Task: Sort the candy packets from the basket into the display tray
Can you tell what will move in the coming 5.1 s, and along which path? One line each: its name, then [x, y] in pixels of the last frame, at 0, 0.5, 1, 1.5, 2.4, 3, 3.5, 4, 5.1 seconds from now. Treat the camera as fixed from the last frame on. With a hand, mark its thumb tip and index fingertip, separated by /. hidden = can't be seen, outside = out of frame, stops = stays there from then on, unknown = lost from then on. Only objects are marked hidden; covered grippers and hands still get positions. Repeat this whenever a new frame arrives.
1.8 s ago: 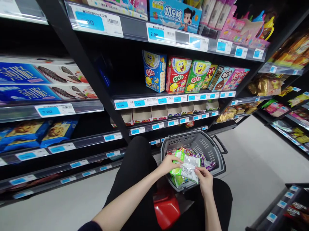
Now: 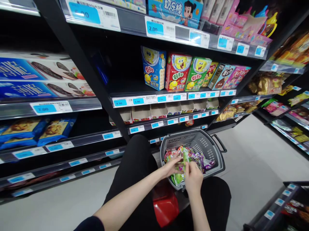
green candy packet: [184, 159] [182, 160] [186, 164] [187, 169] [188, 161] [186, 163] [187, 167] stops
left hand: [181, 158]/[183, 157] [179, 160]/[185, 158] [179, 158]/[182, 157] [181, 163]/[181, 151] [183, 165]/[180, 148] [180, 159]/[180, 160] [177, 162]/[181, 162] [178, 161]/[173, 165] [180, 161]/[179, 159]
right hand: [187, 163]/[187, 170] [194, 164]/[195, 161] [197, 166]/[197, 166] [198, 168]/[197, 166] [195, 168]/[200, 158] [196, 165]/[195, 167] [200, 167]/[198, 166] unknown

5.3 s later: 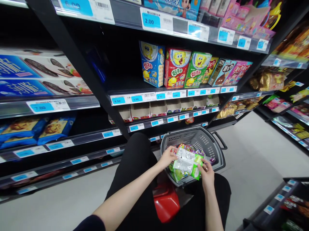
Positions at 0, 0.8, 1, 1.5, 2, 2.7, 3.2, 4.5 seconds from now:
left hand: [179, 159]/[179, 153] [178, 159]/[177, 149] [178, 159]/[179, 154] [176, 157]/[180, 156] [180, 156]/[178, 158] [179, 158]/[175, 160] [180, 156]/[177, 156] [181, 157]/[177, 160]
right hand: [198, 164]/[201, 159] [197, 164]/[202, 156] [197, 164]/[200, 160] [199, 165]/[200, 165] [200, 163]/[201, 160] [199, 163]/[200, 167] [199, 164]/[201, 165] [200, 163]/[201, 163]

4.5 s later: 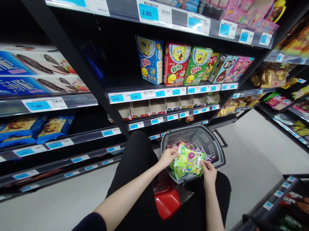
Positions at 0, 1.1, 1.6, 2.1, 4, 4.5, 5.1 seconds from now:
green candy packet: [189, 160] [189, 162] [188, 157] [182, 164] [185, 164] [188, 168] [188, 162]
left hand: [181, 155]/[177, 158] [179, 156]/[176, 159] [179, 150]/[179, 154] [175, 176]/[171, 171] [183, 174]/[187, 161] [185, 175]/[190, 162] [187, 162]/[188, 161]
right hand: [201, 161]/[202, 161] [200, 162]/[202, 167] [201, 161]/[201, 163] [192, 165]/[191, 163] [186, 168]/[192, 164] [208, 157]/[205, 158] [208, 155]/[206, 157]

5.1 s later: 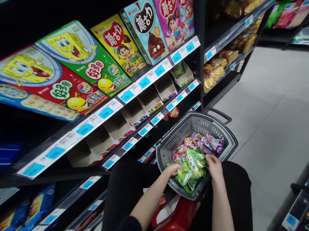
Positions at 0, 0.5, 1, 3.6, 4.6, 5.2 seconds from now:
green candy packet: [194, 164] [195, 133] stops
green candy packet: [178, 69] [178, 69] [178, 69] [178, 72] [195, 111] [157, 191]
left hand: [189, 169]/[191, 164] [188, 135]/[189, 134] unknown

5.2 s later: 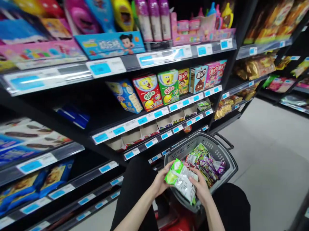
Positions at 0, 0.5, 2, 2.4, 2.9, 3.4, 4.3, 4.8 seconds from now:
left hand: [173, 171]/[176, 160] [179, 181]/[181, 175] [177, 176]/[172, 179] [176, 176]/[177, 167] [178, 179]/[177, 162] [179, 180]/[183, 173] [181, 180]/[183, 178] [180, 177]/[180, 178]
right hand: [190, 177]/[190, 170] [194, 186]/[195, 173] [199, 179]/[201, 180] [196, 181]/[196, 178] [196, 178]/[200, 170] [190, 179]/[195, 169] [198, 182]/[199, 182] [196, 184]/[196, 180]

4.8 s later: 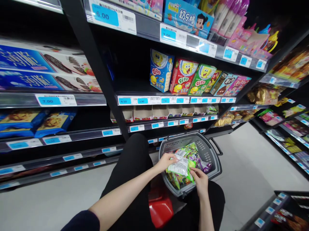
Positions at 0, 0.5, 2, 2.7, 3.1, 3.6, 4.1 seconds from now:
left hand: [178, 161]/[178, 162] [179, 161]/[178, 162] [175, 162]/[171, 166] [175, 161]/[176, 157] [175, 158]/[175, 160] [176, 166]/[177, 156] [175, 162]/[175, 164]
right hand: [190, 171]/[190, 168] [192, 169]/[192, 168] [192, 169]/[195, 176] [192, 170]/[196, 164] [195, 169]/[192, 169] [191, 171]/[191, 167] [195, 169]/[194, 168]

